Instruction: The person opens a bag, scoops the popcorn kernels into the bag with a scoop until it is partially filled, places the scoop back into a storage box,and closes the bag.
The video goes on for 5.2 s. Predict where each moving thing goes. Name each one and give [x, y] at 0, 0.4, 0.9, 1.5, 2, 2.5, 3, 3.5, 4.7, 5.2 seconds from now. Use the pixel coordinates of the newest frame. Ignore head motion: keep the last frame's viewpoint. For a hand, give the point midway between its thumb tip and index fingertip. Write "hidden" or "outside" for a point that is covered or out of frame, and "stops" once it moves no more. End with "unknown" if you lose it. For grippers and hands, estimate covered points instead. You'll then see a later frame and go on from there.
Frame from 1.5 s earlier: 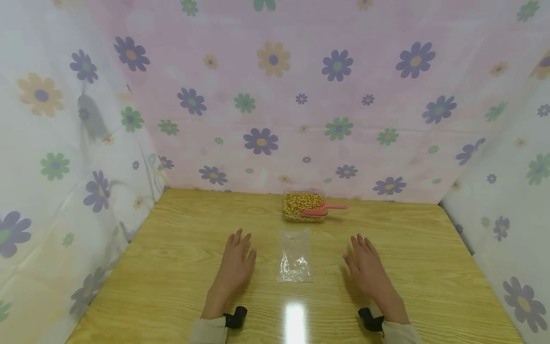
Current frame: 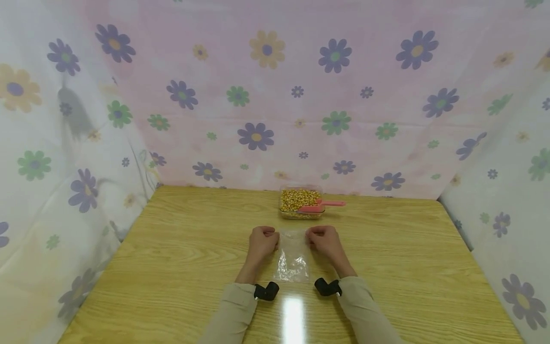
clear plastic zip bag: [293, 255] [292, 256] [290, 258] [284, 260] [279, 262] [277, 263] [278, 263] [278, 261] [286, 257] [285, 249]
right hand: [302, 232] [300, 232] [298, 233] [295, 237] [288, 242] [284, 245] [286, 248] [285, 248] [285, 239] [281, 241]

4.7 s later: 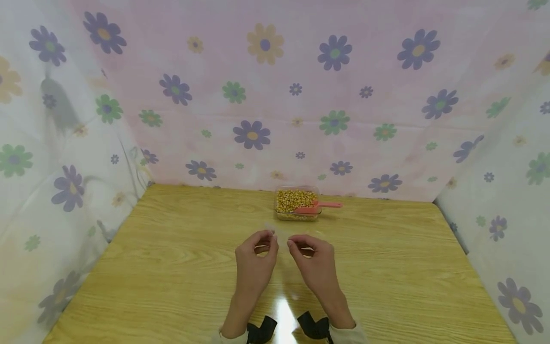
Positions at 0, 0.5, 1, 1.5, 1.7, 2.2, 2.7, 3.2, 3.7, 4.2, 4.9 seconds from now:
clear plastic zip bag: [282, 260] [281, 252] [285, 252] [289, 243] [288, 236] [289, 235] [290, 246] [290, 249] [284, 250] stops
right hand: [281, 241] [277, 243] [282, 242] [296, 235] [298, 234] [298, 230] [293, 236] [293, 235] [290, 239] [290, 242] [282, 243]

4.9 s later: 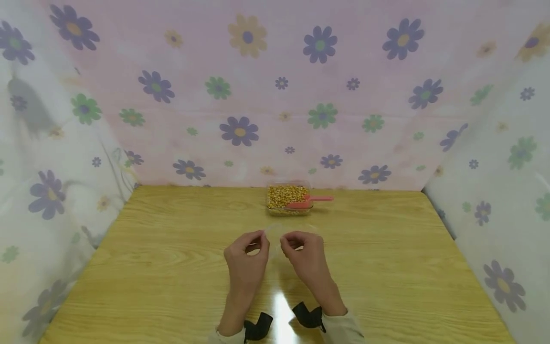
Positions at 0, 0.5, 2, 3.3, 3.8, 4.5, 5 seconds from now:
left hand: [261, 234] [252, 231] stops
right hand: [274, 240] [297, 230] [319, 196] [321, 198] [322, 203] [324, 205] [324, 209]

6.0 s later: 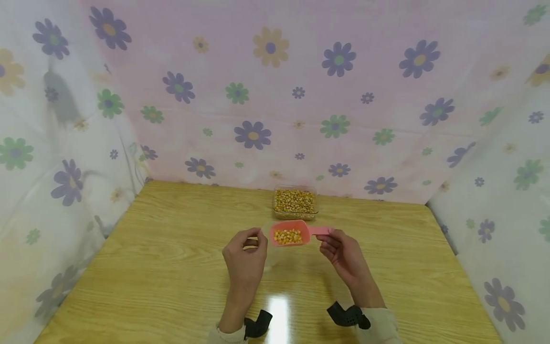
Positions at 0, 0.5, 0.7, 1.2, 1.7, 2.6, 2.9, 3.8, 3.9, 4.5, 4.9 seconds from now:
pink plastic scoop: [297, 232] [295, 237] [292, 238] [290, 232] [288, 230] [311, 210] [321, 198] [310, 202] stops
right hand: [322, 230] [319, 233] [315, 231] [310, 220] [306, 216] [328, 200] [335, 191] [324, 200] [324, 202] [325, 210] [327, 211]

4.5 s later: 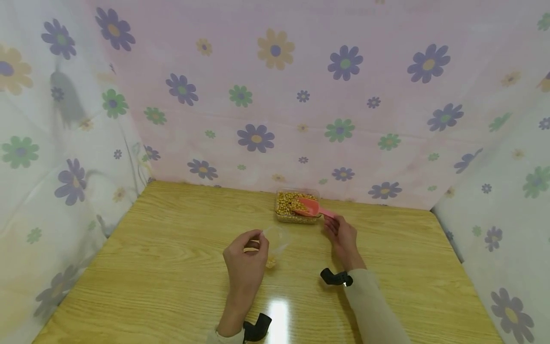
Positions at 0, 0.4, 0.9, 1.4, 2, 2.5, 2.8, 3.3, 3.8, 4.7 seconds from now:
pink plastic scoop: [313, 208] [313, 207] [313, 206] [310, 205] [301, 224] [297, 236] stops
right hand: [328, 213] [330, 215] [330, 215] [328, 216] [322, 228] [321, 239] [323, 238] [322, 240] [323, 237] [320, 233]

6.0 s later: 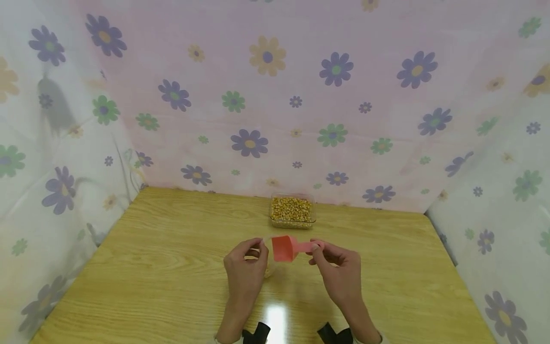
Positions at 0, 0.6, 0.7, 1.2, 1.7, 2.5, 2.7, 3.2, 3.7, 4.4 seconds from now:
pink plastic scoop: [291, 248] [294, 246] [295, 244] [325, 223] [320, 215] [306, 214] [306, 213] stops
right hand: [305, 243] [312, 239] [316, 237] [342, 225] [330, 215] [321, 214] [320, 215] stops

